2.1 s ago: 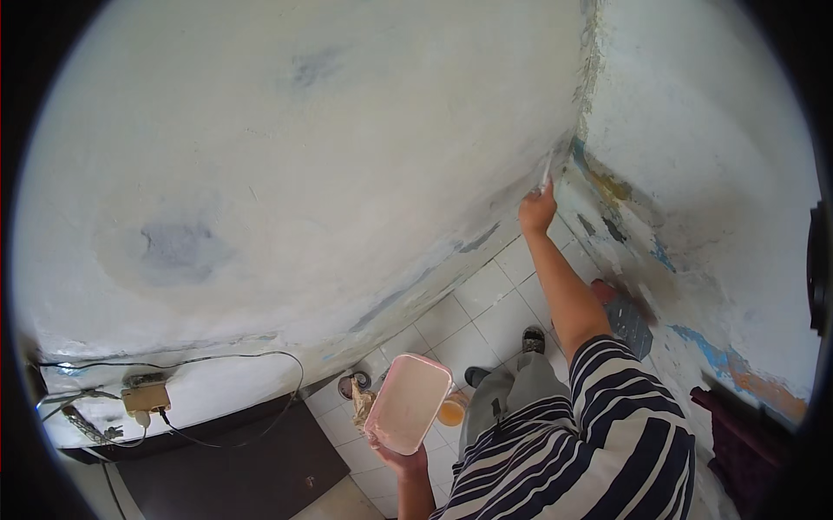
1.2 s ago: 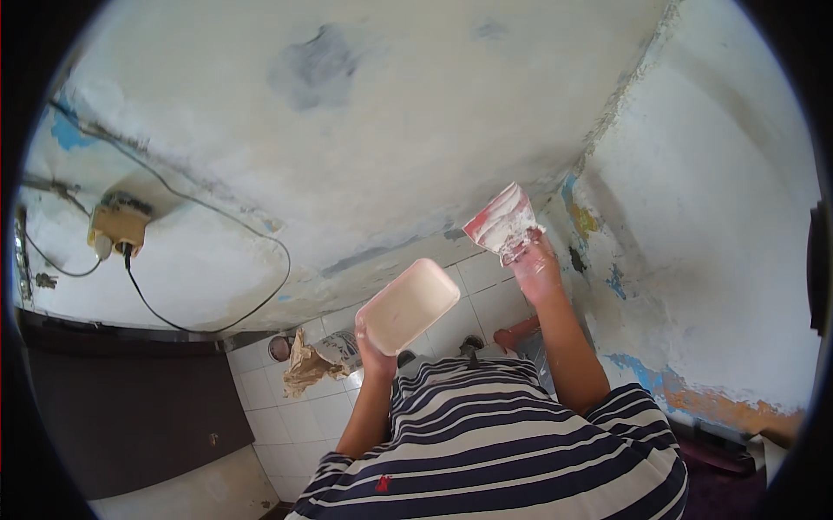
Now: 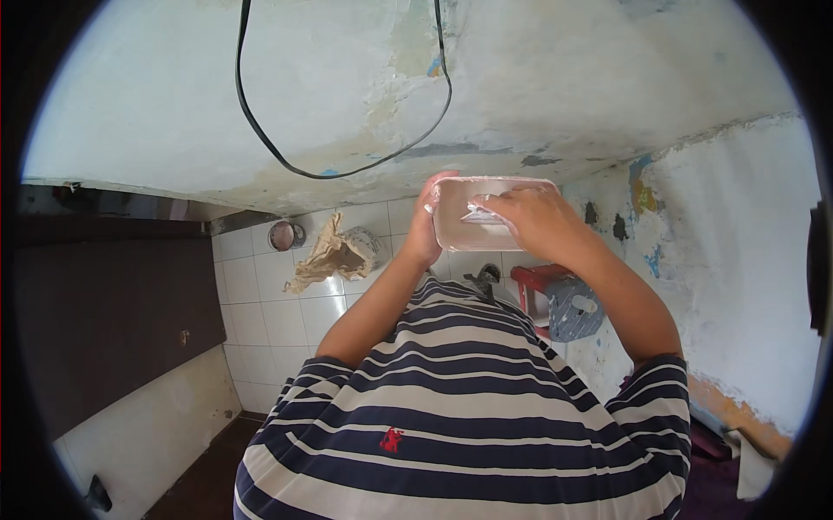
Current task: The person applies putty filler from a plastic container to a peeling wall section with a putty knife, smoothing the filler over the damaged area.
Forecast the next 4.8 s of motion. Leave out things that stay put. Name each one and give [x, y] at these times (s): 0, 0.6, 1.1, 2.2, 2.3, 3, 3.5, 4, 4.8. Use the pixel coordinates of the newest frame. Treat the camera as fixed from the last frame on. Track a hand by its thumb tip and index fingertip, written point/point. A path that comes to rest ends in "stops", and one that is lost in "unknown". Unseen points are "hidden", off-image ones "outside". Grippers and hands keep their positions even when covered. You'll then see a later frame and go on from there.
pink plastic putty container: [488, 214] [492, 215] [492, 237] [513, 193] [512, 184] [487, 184] [401, 225] [388, 220] [429, 201]
putty knife: [484, 213] [479, 223] [497, 214] [573, 191] [571, 189] [562, 180] [529, 145] [561, 150] [468, 156]
left hand: [435, 187]/[455, 174] [443, 187]/[461, 177] [451, 191]/[474, 197] [483, 173]/[491, 172] [482, 165]/[489, 164] [459, 173]/[465, 169] [372, 222]/[378, 211] [354, 219]/[363, 202] [400, 197]/[402, 179]
right hand: [507, 219]/[481, 203] [501, 222]/[474, 207] [515, 197]/[505, 170] [589, 209]/[584, 194] [584, 207]/[581, 195] [570, 197]/[573, 190] [513, 149]/[534, 142] [546, 153]/[565, 154] [467, 177]/[484, 158]

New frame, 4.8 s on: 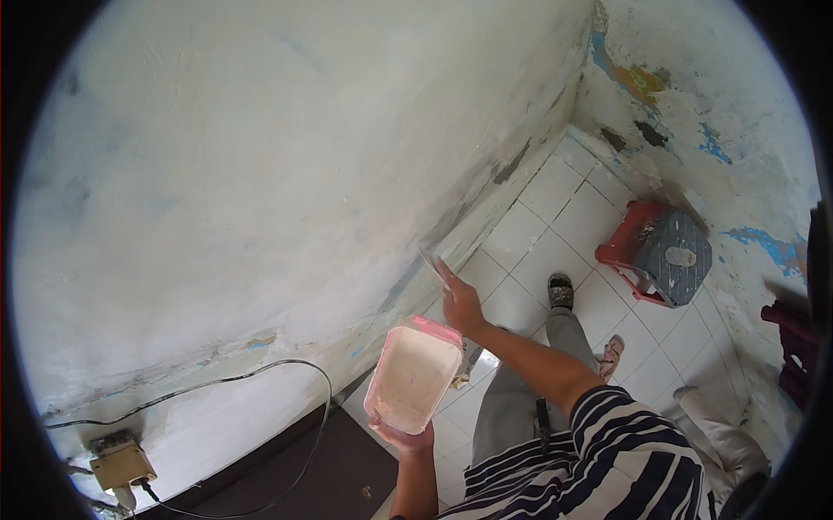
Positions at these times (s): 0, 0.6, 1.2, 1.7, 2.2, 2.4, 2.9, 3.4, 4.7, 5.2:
pink plastic putty container: [414, 377] [414, 375] [403, 395] [397, 402] [409, 394] [411, 393] [420, 383] [473, 319] [548, 222] [565, 233]
putty knife: [432, 264] [446, 251] [417, 274] [457, 217] [489, 184] [430, 265] [503, 167] [604, 206] [559, 227] [578, 213]
left hand: [375, 414]/[379, 372] [372, 413]/[381, 367] [370, 429]/[374, 388] [364, 434]/[370, 393] [374, 428]/[380, 388] [374, 429]/[382, 386] [377, 420]/[389, 375] [418, 356]/[424, 317] [497, 219]/[504, 197] [515, 215]/[531, 203]
right hand: [451, 280]/[447, 252] [453, 279]/[452, 247] [433, 299]/[430, 270] [453, 237]/[459, 203] [481, 214]/[493, 183] [439, 294]/[434, 266] [498, 182]/[509, 156] [624, 232]/[625, 217] [582, 218]/[551, 213] [591, 198]/[568, 185]

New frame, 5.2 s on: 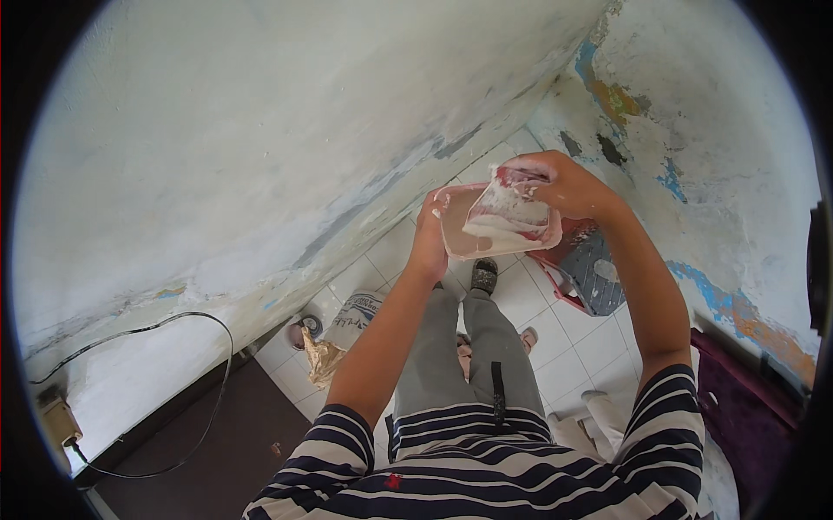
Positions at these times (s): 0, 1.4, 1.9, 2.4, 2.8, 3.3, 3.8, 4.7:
pink plastic putty container: [492, 224] [390, 264] [345, 354] [335, 368] [330, 372] [330, 371] [335, 363] [325, 374]
putty knife: [509, 208] [476, 183] [391, 174] [403, 159] [463, 138] [425, 180] [375, 216] [377, 175]
left hand: [443, 196]/[463, 187] [344, 283]/[358, 257] [302, 385]/[312, 346] [293, 402]/[306, 358] [286, 404]/[295, 359] [281, 403]/[298, 356] [292, 396]/[303, 352] [288, 407]/[295, 368]
right hand: [526, 196]/[506, 178] [487, 213]/[492, 179] [382, 204]/[391, 174] [391, 177]/[413, 145] [446, 161]/[472, 137] [413, 201]/[432, 175] [377, 249]/[379, 218] [367, 199]/[379, 167]

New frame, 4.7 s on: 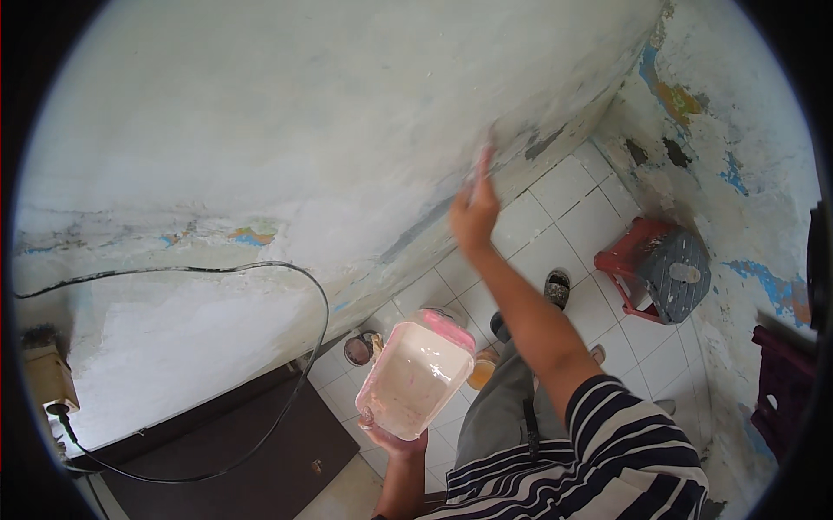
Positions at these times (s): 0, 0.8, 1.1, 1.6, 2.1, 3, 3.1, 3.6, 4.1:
pink plastic putty container: [416, 376] [412, 376] [430, 363] [426, 361] stops
putty knife: [483, 159] [405, 245] [577, 122] [460, 242] [438, 216] [498, 212] [558, 139] [497, 217] [424, 228]
left hand: [369, 414]/[378, 369] [362, 413]/[374, 368] [372, 400]/[390, 351] [368, 396]/[384, 349] stops
right hand: [470, 185]/[487, 149] [420, 280]/[413, 250] [553, 147]/[577, 118] [458, 252]/[463, 222] [442, 240]/[456, 205] [488, 228]/[501, 197] [541, 158]/[563, 134] [489, 234]/[501, 202] [435, 260]/[436, 229]

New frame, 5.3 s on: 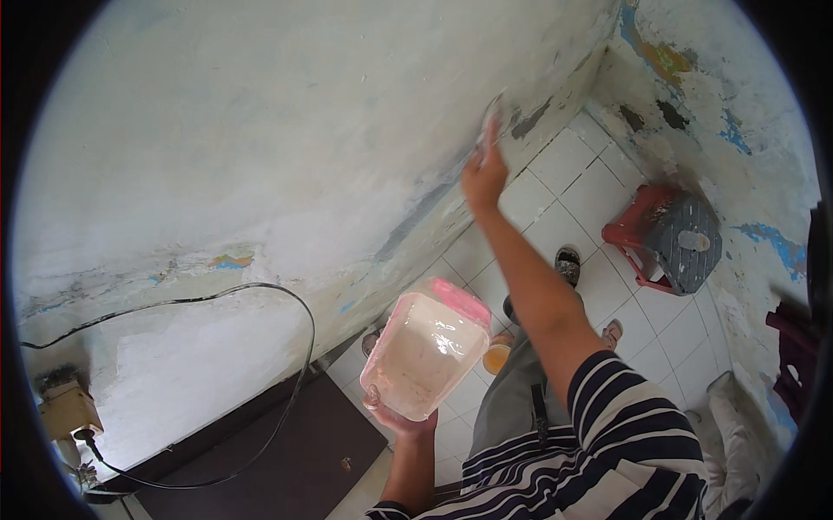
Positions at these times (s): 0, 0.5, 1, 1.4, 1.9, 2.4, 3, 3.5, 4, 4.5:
putty knife: [489, 127] [546, 105] [518, 163] [448, 184] [494, 113] [525, 117] [546, 138] [474, 189] [442, 213] [485, 148]
right hand: [481, 151]/[494, 118] [532, 126]/[552, 100] [509, 182]/[525, 152] [449, 219]/[450, 186] [483, 138]/[497, 105] [515, 151]/[535, 119] [532, 164]/[553, 141] [476, 217]/[482, 184] [454, 238]/[455, 205] [478, 169]/[491, 136]

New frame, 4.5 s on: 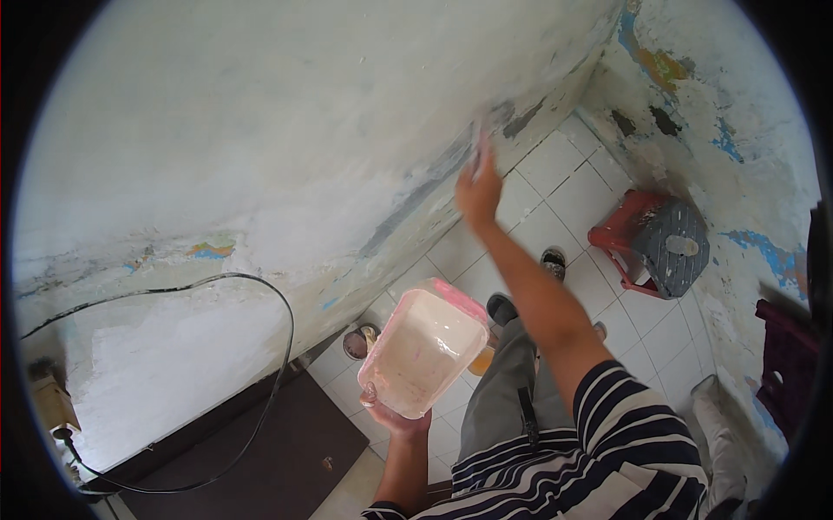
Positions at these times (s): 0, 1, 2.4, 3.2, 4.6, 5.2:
pink plastic putty container: [424, 350] [422, 347] [418, 337] [424, 317] [434, 324] [436, 331]
putty knife: [479, 143] [525, 123] [475, 198] [522, 107] [442, 195] [436, 202]
left hand: [370, 390]/[381, 340] [369, 387]/[381, 338] [363, 375]/[373, 327] [368, 351]/[382, 305] [372, 362]/[382, 315] [379, 371]/[392, 325]
right hand: [470, 163]/[486, 130] [524, 156]/[534, 126] [476, 216]/[485, 187] [503, 138]/[526, 107] [437, 226]/[449, 195] [434, 232]/[442, 198]

